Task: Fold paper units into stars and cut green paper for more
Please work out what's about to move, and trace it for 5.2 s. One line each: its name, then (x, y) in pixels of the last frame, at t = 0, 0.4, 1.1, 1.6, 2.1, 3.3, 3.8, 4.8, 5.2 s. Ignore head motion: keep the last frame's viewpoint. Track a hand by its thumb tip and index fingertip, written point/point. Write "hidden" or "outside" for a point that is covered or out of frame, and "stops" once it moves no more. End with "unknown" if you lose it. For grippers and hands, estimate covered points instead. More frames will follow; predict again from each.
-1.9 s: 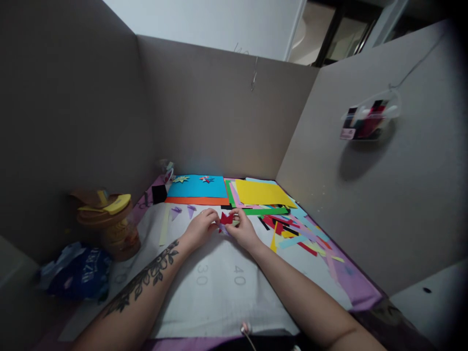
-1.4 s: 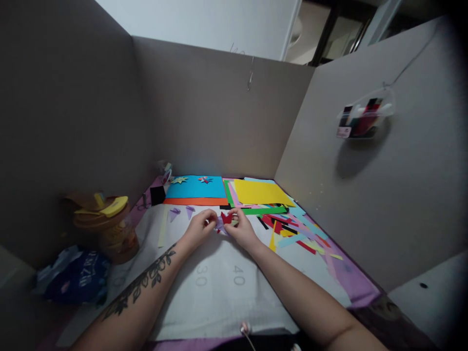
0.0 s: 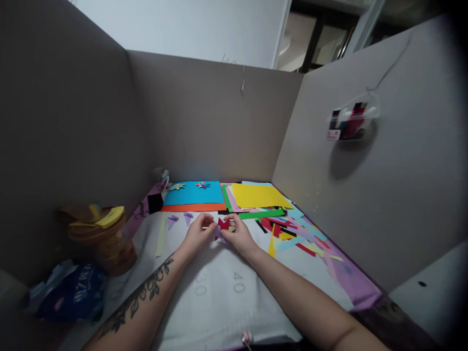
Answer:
red, purple and pale yellow paper star: (224, 227) (221, 229) (232, 223) (233, 223) (233, 221) (229, 227) stops
folded purple paper unit: (188, 218) (188, 218) (188, 218) (204, 221) (223, 225) (222, 228) (225, 229) hidden hidden
left hand: (215, 224)/(214, 223) (217, 229)/(211, 220) (186, 209)/(184, 211) (199, 219)/(194, 216) (222, 223)/(220, 223) (220, 223)/(221, 222) (221, 224)/(222, 224) (220, 226)/(224, 224) (221, 226)/(224, 227)
right hand: (221, 231)/(224, 221) (222, 229)/(226, 219) (233, 223)/(235, 213) (234, 223)/(235, 213) (236, 220)/(239, 212) (230, 228)/(230, 219) stops

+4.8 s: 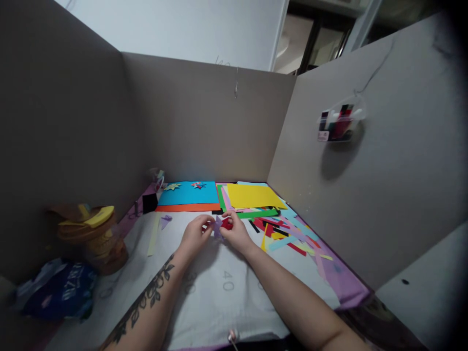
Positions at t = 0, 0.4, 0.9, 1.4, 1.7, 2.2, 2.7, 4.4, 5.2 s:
folded purple paper unit: (165, 220) (165, 220) (165, 220) (165, 220) (165, 220) (165, 220) (165, 220) (174, 214) (212, 228)
left hand: (211, 226)/(216, 224) (213, 226)/(216, 227) (211, 228)/(215, 228) (211, 224)/(212, 225) (212, 225)/(215, 225) (213, 224)/(215, 225) (213, 223)/(212, 229) (179, 212)/(173, 215) (210, 224)/(209, 223)
right hand: (222, 229)/(222, 218) (223, 228)/(223, 218) (222, 229)/(222, 219) (222, 228)/(222, 218) (222, 228)/(222, 218) (221, 229)/(221, 219) (220, 231)/(219, 221) (221, 227)/(222, 219) (227, 221)/(229, 213)

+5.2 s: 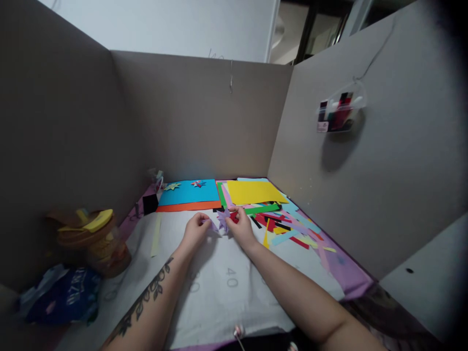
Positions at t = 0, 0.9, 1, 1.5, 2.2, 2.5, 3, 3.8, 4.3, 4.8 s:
right hand: (228, 218)/(230, 211) (227, 219)/(228, 212) (227, 219)/(228, 212) (225, 221)/(226, 213) (221, 224)/(223, 216) stops

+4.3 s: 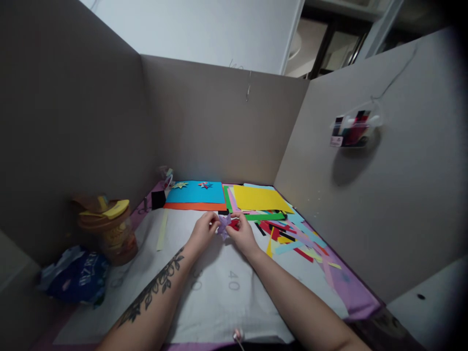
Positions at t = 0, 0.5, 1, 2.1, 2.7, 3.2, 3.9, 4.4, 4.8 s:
red, purple and pale yellow paper star: (227, 225) (228, 225) (227, 227) (228, 225) (225, 227) (222, 227) (223, 223) (216, 217) (219, 216)
left hand: (217, 223)/(219, 224) (217, 223)/(220, 221) (219, 222)/(221, 221) (219, 222)/(220, 224) (223, 225)/(215, 226) (224, 232)/(221, 228) (223, 228)/(219, 222) (217, 220)/(213, 216) (220, 221)/(214, 218)
right hand: (228, 227)/(230, 217) (227, 227)/(230, 217) (227, 224)/(228, 224) (227, 226)/(228, 218) (224, 229)/(225, 218) (225, 229)/(230, 218) (226, 228)/(230, 216) (226, 228)/(222, 222) (226, 226)/(224, 217)

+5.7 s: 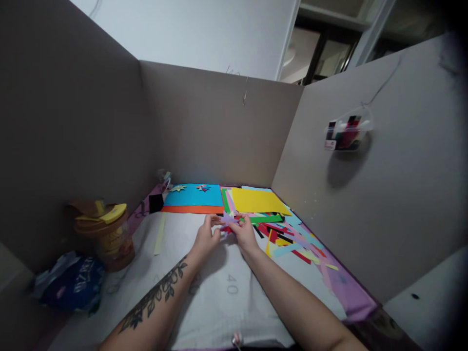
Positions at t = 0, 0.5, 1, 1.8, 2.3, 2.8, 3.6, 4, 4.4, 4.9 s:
left hand: (218, 230)/(219, 219) (227, 230)/(224, 228) (221, 231)/(224, 230) (221, 231)/(224, 230) (221, 228)/(222, 226) (224, 228)/(223, 226) (223, 229)/(223, 228) (223, 229)/(223, 227) (225, 229)/(224, 225) (223, 229)/(227, 228)
right hand: (229, 223)/(237, 216) (226, 226)/(231, 221) (228, 228)/(228, 218) (230, 226)/(230, 223) (229, 225)/(231, 226) (230, 224)/(231, 225) (229, 225)/(230, 225) (230, 225)/(230, 223) (230, 223)/(229, 222) (229, 219)/(229, 218)

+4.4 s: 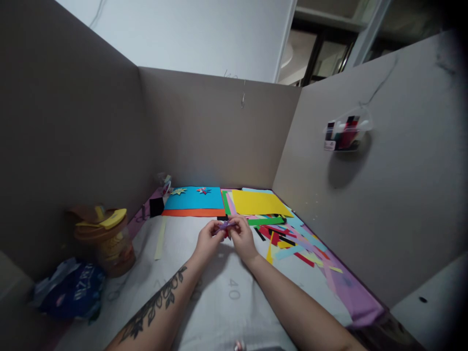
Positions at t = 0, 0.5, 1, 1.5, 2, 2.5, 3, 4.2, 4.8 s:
left hand: (226, 232)/(225, 228) (224, 233)/(228, 231) (224, 233)/(230, 231) (224, 234)/(230, 232) (222, 228)/(214, 223) (226, 232)/(217, 224) (223, 233)/(216, 226) (221, 226)/(214, 221) (218, 221)/(219, 224)

